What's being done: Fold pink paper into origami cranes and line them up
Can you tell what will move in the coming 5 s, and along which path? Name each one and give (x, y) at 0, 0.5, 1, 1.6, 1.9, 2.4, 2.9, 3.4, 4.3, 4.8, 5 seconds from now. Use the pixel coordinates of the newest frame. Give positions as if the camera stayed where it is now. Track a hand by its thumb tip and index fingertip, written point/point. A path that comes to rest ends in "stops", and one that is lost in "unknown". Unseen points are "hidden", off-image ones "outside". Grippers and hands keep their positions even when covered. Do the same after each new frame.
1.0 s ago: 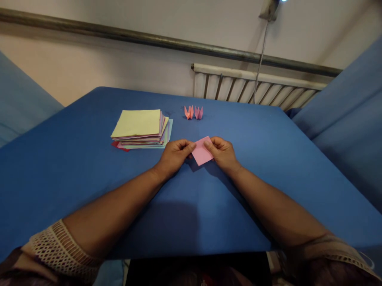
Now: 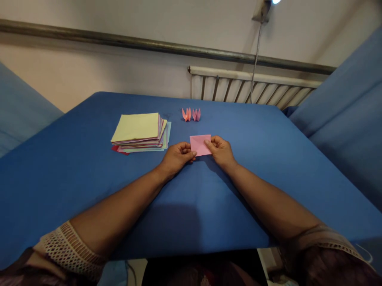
left hand: (199, 154)/(194, 152) (194, 151)/(190, 138) (192, 151)/(195, 143) (196, 153)/(196, 142) (197, 153)/(196, 143) (196, 155)/(195, 143) (196, 153)/(195, 143) stops

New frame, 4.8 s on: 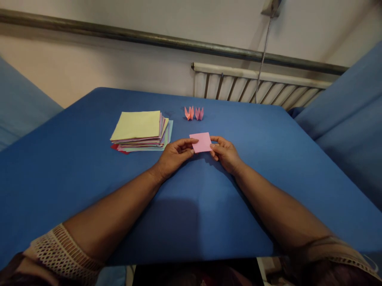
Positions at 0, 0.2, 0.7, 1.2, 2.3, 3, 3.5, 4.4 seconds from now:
folded pink paper square: (201, 142) (201, 142) (201, 142) (201, 143) (202, 156) stops
left hand: (197, 152)/(199, 142) (197, 152)/(199, 142) (198, 154)/(198, 142) (199, 155)/(198, 142) (198, 161)/(197, 161) (198, 157)/(194, 160) (197, 156)/(194, 160) (195, 156)/(192, 159)
right hand: (210, 144)/(208, 140) (209, 144)/(208, 140) (209, 144)/(208, 140) (209, 145)/(208, 140) (209, 164)/(210, 163) (213, 165)/(209, 163) (211, 169)/(206, 165) (211, 171)/(202, 162)

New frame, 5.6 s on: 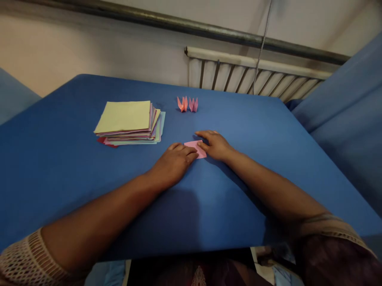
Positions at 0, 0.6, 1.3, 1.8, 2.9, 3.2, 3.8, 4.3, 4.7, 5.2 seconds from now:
left hand: (194, 161)/(199, 156) (198, 163)/(197, 154) (193, 166)/(194, 159) (193, 164)/(192, 160) (190, 160)/(193, 154) (190, 162)/(194, 158) unknown
right hand: (198, 143)/(193, 136) (205, 151)/(207, 149) (208, 158)/(198, 153) (204, 158)/(198, 159) (198, 154)/(202, 154) (201, 157)/(194, 157) (206, 161)/(194, 155) stops

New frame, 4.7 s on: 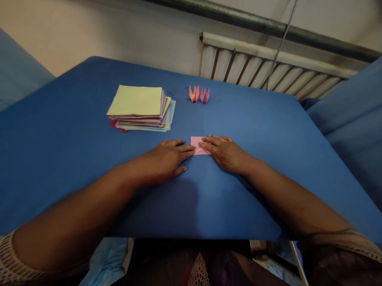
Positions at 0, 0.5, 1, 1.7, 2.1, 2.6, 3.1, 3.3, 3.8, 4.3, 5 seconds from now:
left hand: (185, 169)/(195, 154) (197, 155)/(200, 152) (192, 146)/(194, 148) (195, 161)/(195, 156) (192, 157)/(194, 155) (192, 155)/(193, 155) (193, 151)/(191, 153) (194, 150)/(188, 153) (194, 150)/(188, 152) (194, 154)/(198, 151) (189, 169)/(196, 156)
right hand: (211, 152)/(199, 144) (212, 152)/(200, 146) (208, 162)/(201, 159) (212, 154)/(199, 150) (204, 162)/(200, 154) (200, 157)/(200, 157) (203, 152)/(205, 156) (203, 152)/(206, 155) (203, 152)/(202, 153) (208, 158)/(198, 153) (210, 162)/(201, 157)

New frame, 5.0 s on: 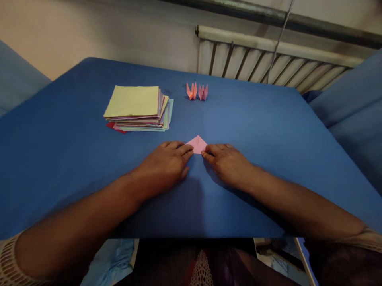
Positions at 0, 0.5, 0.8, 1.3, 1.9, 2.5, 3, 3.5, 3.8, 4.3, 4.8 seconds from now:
folded pink paper square: (198, 145) (198, 146) (198, 145) (200, 146) (196, 146) (197, 148) (202, 147) (204, 146) (197, 136) stops
left hand: (189, 169)/(196, 155) (196, 167)/(197, 149) (194, 161)/(197, 153) (196, 153)/(193, 155) (194, 155)/(193, 147) (194, 147)/(191, 133) (197, 143)/(191, 132) (205, 158)/(202, 147) (199, 144)/(195, 132) stops
right hand: (210, 161)/(202, 156) (209, 161)/(201, 156) (209, 160)/(201, 158) (211, 149)/(204, 145) (210, 144)/(205, 137) (201, 151)/(202, 135) (206, 140)/(208, 147) (208, 136)/(209, 147) (210, 137)/(206, 144) (206, 140)/(205, 145) (207, 139)/(205, 144)

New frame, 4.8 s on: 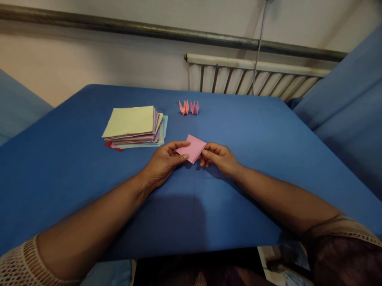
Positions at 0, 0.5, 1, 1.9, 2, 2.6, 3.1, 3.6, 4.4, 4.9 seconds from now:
folded pink paper square: (192, 149) (192, 149) (193, 150) (199, 153) (200, 152) (195, 154) (197, 155) (198, 158) (197, 157) (196, 153)
left hand: (192, 158)/(189, 145) (191, 158)/(189, 145) (191, 158)/(190, 146) (203, 168)/(193, 152) (201, 163)/(192, 151) (190, 153)/(187, 156) (194, 153)/(194, 150) (191, 153)/(190, 152) (190, 152)/(188, 152) (186, 148)/(184, 148)
right hand: (200, 151)/(199, 155) (200, 151)/(198, 155) (200, 151)/(199, 156) (197, 156)/(204, 157) (198, 156)/(204, 156) (201, 155)/(202, 150) (200, 155)/(196, 142) (200, 156)/(195, 147) (203, 153)/(200, 154) (206, 153)/(201, 151)

